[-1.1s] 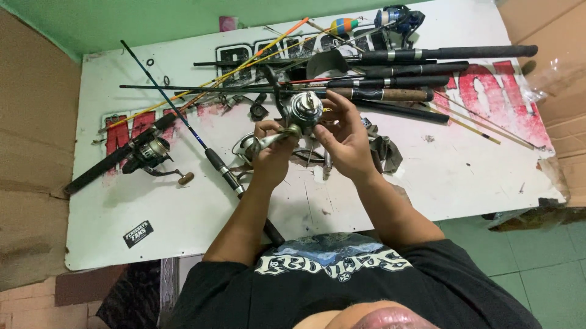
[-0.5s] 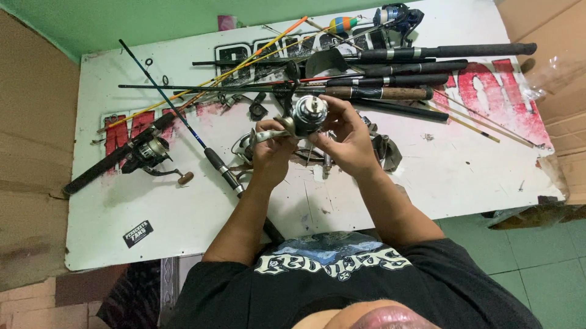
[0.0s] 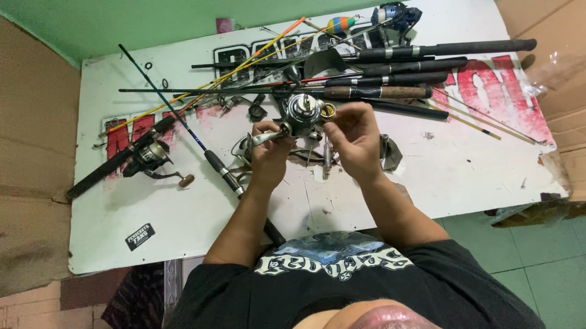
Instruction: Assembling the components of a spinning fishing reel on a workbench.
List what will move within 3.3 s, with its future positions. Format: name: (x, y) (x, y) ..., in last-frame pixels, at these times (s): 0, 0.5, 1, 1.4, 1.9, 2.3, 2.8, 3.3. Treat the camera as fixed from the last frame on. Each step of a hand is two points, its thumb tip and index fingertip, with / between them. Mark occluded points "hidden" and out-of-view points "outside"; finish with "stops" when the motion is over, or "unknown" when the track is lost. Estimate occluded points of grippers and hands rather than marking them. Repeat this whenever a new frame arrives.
silver spinning fishing reel: (299, 117) (283, 112) (300, 122) (287, 112) (301, 120) (300, 121) (296, 115) (288, 109)
right hand: (323, 129)/(332, 113) (304, 155)/(304, 150) (311, 133)/(310, 103) (302, 158)/(303, 161) (301, 147)/(313, 98) (302, 146)/(315, 95) (317, 130)/(330, 107) (303, 159)/(306, 162)

